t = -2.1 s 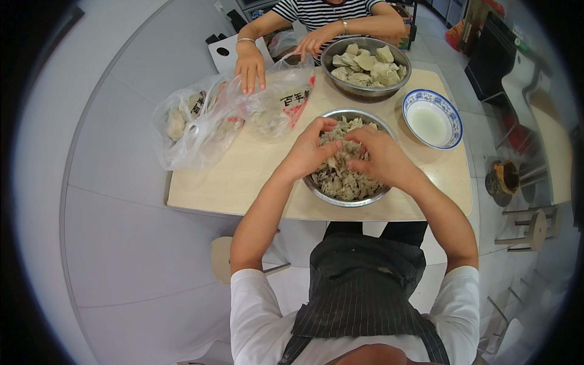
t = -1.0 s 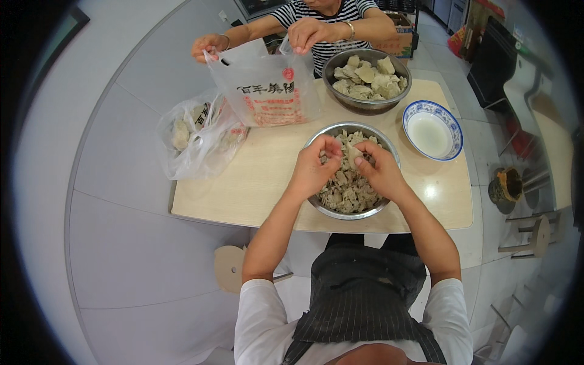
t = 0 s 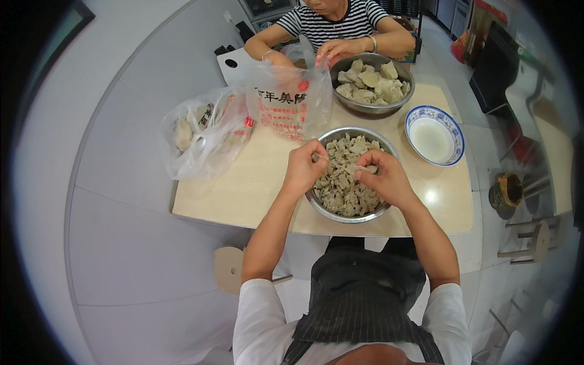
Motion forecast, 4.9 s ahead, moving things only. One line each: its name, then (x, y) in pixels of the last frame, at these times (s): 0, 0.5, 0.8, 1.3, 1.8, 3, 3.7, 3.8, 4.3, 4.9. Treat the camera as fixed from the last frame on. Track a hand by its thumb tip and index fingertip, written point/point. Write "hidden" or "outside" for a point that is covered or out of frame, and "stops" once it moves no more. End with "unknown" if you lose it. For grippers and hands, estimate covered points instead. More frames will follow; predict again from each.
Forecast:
beige food piece: (361, 170) (362, 165) (357, 167) (365, 169) (359, 168) (349, 162) (354, 160) (361, 163) (353, 162) hidden
left hand: (325, 162)/(326, 157) (335, 164)/(332, 159) (335, 160)/(333, 157) (330, 162)/(328, 156) (333, 160)/(330, 157) (345, 163)/(343, 154) (350, 165)/(348, 158) (344, 157)/(342, 153) (348, 165)/(345, 159) (333, 174)/(334, 166)
right hand: (358, 174)/(360, 166) (359, 170)/(363, 160) (355, 175)/(357, 168) (358, 177)/(360, 168) (357, 167)/(356, 168) (357, 169)/(357, 165) (356, 162)/(356, 159) (358, 161)/(358, 157) (356, 158)/(358, 154) (351, 184)/(346, 177)

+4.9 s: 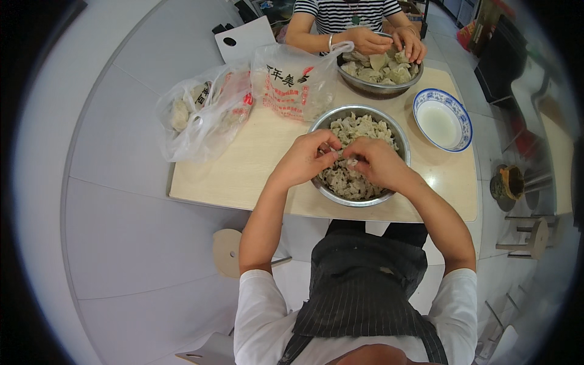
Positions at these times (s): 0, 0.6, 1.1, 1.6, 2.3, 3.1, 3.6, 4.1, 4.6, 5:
printed translucent plastic bag: (292, 85) (292, 85) (292, 85) (300, 85) (288, 112) (288, 112) (288, 107) (277, 105) (294, 109) (290, 108)
left hand: (336, 157)/(337, 149) (357, 121)/(352, 117) (334, 129)/(335, 122) (302, 78)/(306, 62) (301, 156)/(306, 150) (292, 133)/(286, 94) (259, 100)/(256, 96) (238, 96)/(234, 92) (278, 118)/(279, 115) (265, 110)/(264, 90)
right hand: (355, 167)/(350, 161) (362, 127)/(367, 119) (373, 131)/(374, 124) (351, 181)/(338, 136) (353, 188)/(336, 161) (320, 128)/(321, 118) (341, 90)/(335, 74) (319, 102)/(311, 98) (318, 115)/(319, 101) (316, 117)/(312, 82)

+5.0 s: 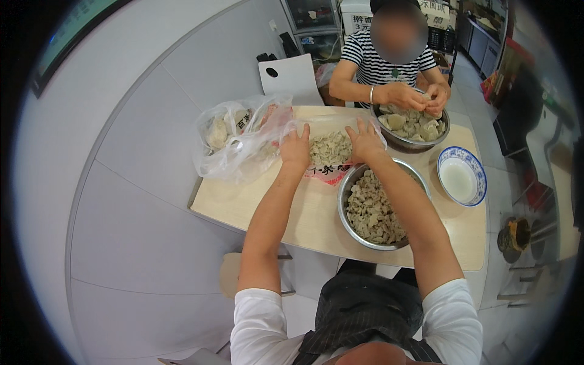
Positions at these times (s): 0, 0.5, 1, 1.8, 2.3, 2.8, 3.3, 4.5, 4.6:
printed translucent plastic bag: (330, 151) (330, 154) (331, 151) (323, 151) (318, 158) (327, 158) (325, 162) (330, 157) (331, 158)
handful of torn food pieces: hidden hidden (381, 203) (367, 124) (318, 142) hidden hidden hidden hidden
left hand: (303, 148)/(305, 128) (300, 144)/(297, 133) (298, 128)/(294, 121) (292, 135)/(306, 123) (287, 136)/(299, 120) (293, 150)/(301, 148) (293, 150)/(300, 147) (293, 140)/(298, 139) (293, 140)/(298, 139)
right hand: (350, 163)/(351, 128) (362, 164)/(357, 144) (380, 229)/(364, 207) (359, 136)/(352, 120) (319, 152)/(317, 138) (330, 168)/(321, 161) (332, 154)/(320, 147) (390, 240)/(377, 217) (390, 240)/(377, 218)

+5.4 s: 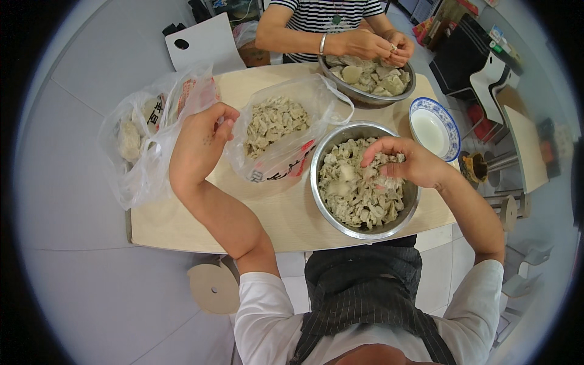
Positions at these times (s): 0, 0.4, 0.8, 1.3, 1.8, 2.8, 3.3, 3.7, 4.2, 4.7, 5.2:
beige food piece: hidden hidden (338, 182) (385, 163) (382, 176) (364, 169) (360, 167) (345, 167) (369, 170) (369, 161) (351, 168)
left hand: (229, 122)/(234, 118) (229, 122)/(234, 117) (222, 122)/(220, 108) (378, 170)/(376, 154) (342, 166)/(341, 156) (353, 169)/(354, 164) (367, 170)/(364, 166) (354, 168)/(353, 163) (363, 168)/(364, 161) (368, 163)/(369, 160) (358, 176)/(354, 168)
right hand: (384, 177)/(366, 159) (375, 183)/(364, 164) (344, 192)/(334, 177) (377, 170)/(382, 156) (375, 183)/(376, 173) (371, 180)/(373, 169) (371, 173)/(372, 168) (378, 177)/(379, 168) (374, 175)/(376, 167) (368, 170)/(371, 158) (367, 157)/(369, 148)

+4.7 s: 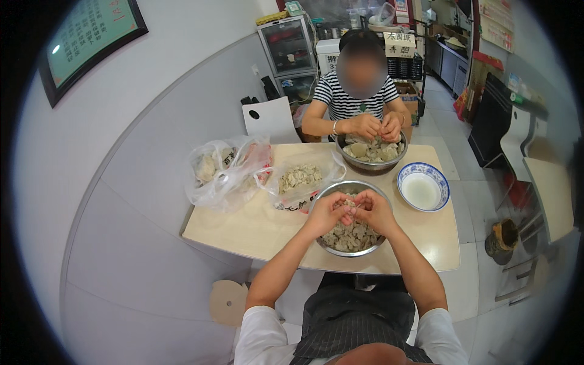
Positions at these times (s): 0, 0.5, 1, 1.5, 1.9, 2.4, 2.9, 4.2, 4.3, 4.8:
beige food piece: (351, 204) (333, 205) hidden hidden hidden hidden hidden hidden hidden hidden
handful of torn food pieces: hidden hidden hidden (349, 219) (355, 214) (321, 165) (301, 180) hidden hidden hidden
handful of torn food pieces: hidden hidden hidden hidden hidden hidden hidden (356, 212) (356, 215) (355, 232)
left hand: (349, 205)/(351, 203) (338, 210)/(337, 205) (334, 234)/(339, 214) (340, 229)/(343, 211) (344, 226)/(348, 213) (310, 175)/(307, 168) (287, 196)/(292, 183) (341, 226)/(347, 212) (339, 229)/(345, 217) (336, 246)/(346, 226)
right hand: (351, 211)/(354, 203) (355, 205)/(357, 199) (355, 229)/(348, 216) (365, 231)/(355, 218) (364, 218)/(356, 209) (336, 166)/(329, 158) (307, 178)/(306, 170) (373, 222)/(365, 211) (373, 237)/(366, 222) (365, 247)/(355, 223)

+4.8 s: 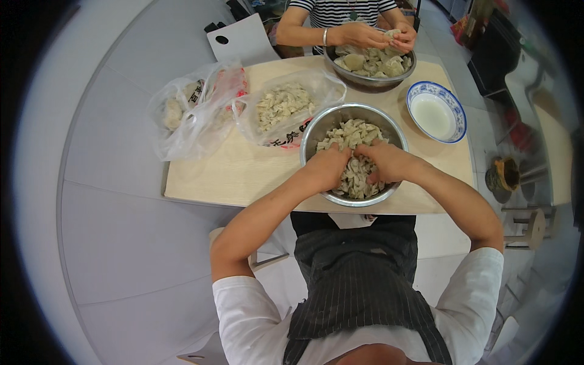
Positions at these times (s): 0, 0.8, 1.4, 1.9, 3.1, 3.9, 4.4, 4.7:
handful of torn food pieces: (358, 164) (297, 96) hidden hidden hidden hidden hidden hidden
left hand: (336, 182)/(346, 157) (291, 100)/(288, 91) (277, 129)/(278, 118) (282, 136)/(285, 123) (310, 143)/(312, 136) (277, 125)/(280, 120) (296, 125)/(298, 117) (293, 128)/(296, 120)
right hand: (372, 183)/(358, 153) (300, 84)/(301, 83) (309, 106)/(307, 100) (318, 109)/(313, 107) (344, 150)/(343, 138) (316, 129)/(306, 121) (360, 182)/(345, 174) (367, 184)/(355, 180)

